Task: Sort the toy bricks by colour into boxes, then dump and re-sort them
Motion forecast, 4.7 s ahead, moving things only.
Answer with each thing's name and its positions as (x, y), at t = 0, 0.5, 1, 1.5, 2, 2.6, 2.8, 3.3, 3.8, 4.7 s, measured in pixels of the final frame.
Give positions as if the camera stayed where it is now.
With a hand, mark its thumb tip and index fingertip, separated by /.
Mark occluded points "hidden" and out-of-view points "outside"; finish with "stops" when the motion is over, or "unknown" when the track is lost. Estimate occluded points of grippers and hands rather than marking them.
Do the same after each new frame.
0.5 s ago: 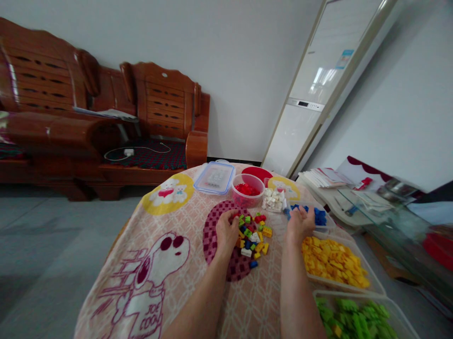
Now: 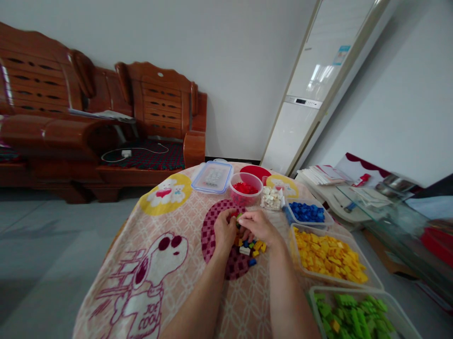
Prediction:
white rectangular toy brick: (244, 250) (244, 250) (244, 250) (244, 250) (244, 250) (244, 250) (242, 241) (242, 238) stops
right hand: (239, 222)/(237, 227) (261, 211)/(255, 212) (243, 224)/(243, 225) (244, 217)/(243, 220) (295, 207)/(301, 204) (247, 230)/(250, 236) (243, 224)/(243, 230) (256, 234)/(258, 238) (254, 235)/(255, 236) (274, 206)/(273, 204)

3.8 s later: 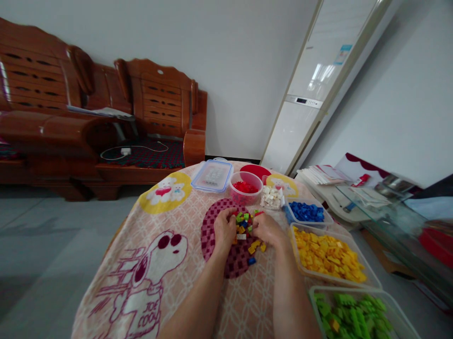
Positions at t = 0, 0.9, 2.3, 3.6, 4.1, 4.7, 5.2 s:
blue toy brick: (252, 260) (252, 260) (252, 260) hidden hidden (245, 214) hidden
left hand: (232, 216)/(236, 210) (233, 216)/(236, 210) (233, 216)/(236, 210) (258, 259)/(261, 254) (252, 259)/(264, 265) (242, 216)/(244, 215) (228, 211)/(232, 207)
right hand: (254, 234)/(254, 235) (274, 205)/(273, 203) (260, 208)/(261, 207) (279, 203)/(276, 202) (278, 202)/(276, 203) (244, 219)/(242, 219) (295, 205)/(300, 202)

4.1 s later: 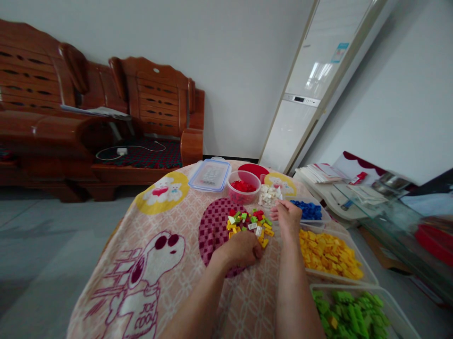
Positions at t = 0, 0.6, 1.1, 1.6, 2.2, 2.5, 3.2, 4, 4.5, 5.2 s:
left hand: (250, 258)/(262, 264) (240, 215)/(242, 214) (226, 211)/(229, 206) (230, 215)/(233, 210) (230, 215)/(234, 210) (230, 215)/(234, 210) (231, 215)/(234, 211) (228, 216)/(233, 210) (232, 214)/(234, 211) (227, 210)/(231, 209)
right hand: (276, 201)/(273, 202) (242, 218)/(240, 219) (292, 203)/(298, 200) (270, 207)/(269, 208) (258, 233)/(261, 234) (258, 224)/(260, 227) (279, 203)/(279, 199) (254, 229)/(247, 227) (255, 218)/(256, 222) (277, 203)/(278, 199)

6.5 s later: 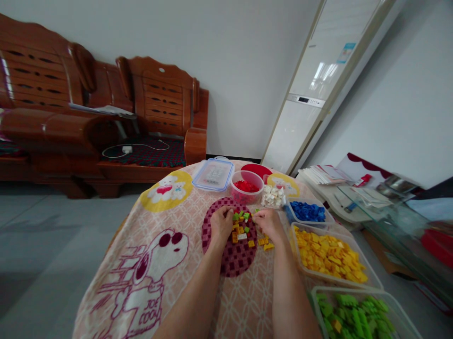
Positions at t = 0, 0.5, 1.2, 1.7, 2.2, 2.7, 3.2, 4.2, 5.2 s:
small yellow toy brick: hidden hidden hidden hidden hidden (255, 213) (264, 207) (280, 197) (280, 197)
left hand: (231, 211)/(235, 210) (231, 211)/(235, 209) (231, 211)/(235, 211) (229, 211)/(234, 209) (225, 209)/(230, 206) (227, 209)/(231, 207) (228, 210)/(232, 208) (231, 214)/(233, 207) (243, 184)/(244, 173)
right hand: (254, 217)/(252, 222) (245, 221)/(245, 221) (278, 202)/(283, 195) (256, 215)/(255, 216) (240, 235)/(240, 231) (255, 216)/(255, 216) (278, 201)/(283, 194) (278, 212)/(274, 207) (274, 218)/(268, 215)

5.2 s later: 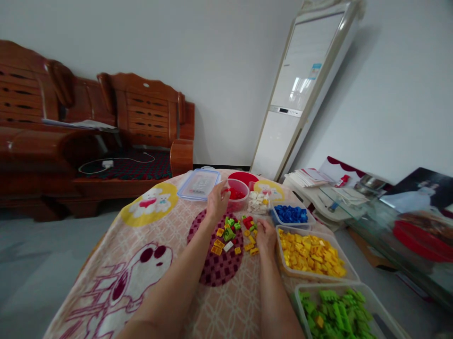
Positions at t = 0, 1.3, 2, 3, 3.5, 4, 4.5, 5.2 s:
small red toy brick: hidden hidden hidden hidden hidden (236, 221) (226, 192) hidden
left hand: (228, 192)/(229, 181) (228, 218)/(234, 218) (237, 203)/(239, 201) (240, 211)/(242, 213) (233, 219)/(240, 218) (235, 219)/(241, 219) (226, 195)/(227, 192) (231, 218)/(234, 220)

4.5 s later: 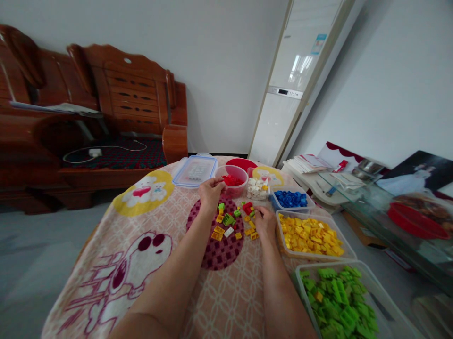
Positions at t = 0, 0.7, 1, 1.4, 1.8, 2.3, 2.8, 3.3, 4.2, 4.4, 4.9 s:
small red toy brick: hidden hidden hidden (234, 211) (224, 181) (221, 180) hidden hidden hidden hidden hidden
left hand: (224, 182)/(225, 179) (230, 205)/(233, 207) (229, 213)/(231, 214) (231, 212)/(234, 214) (225, 182)/(224, 184) (222, 181)/(220, 182) (223, 183)/(225, 182) (228, 186)/(229, 188) (235, 222)/(239, 223) (239, 201)/(242, 202) (223, 182)/(222, 179)

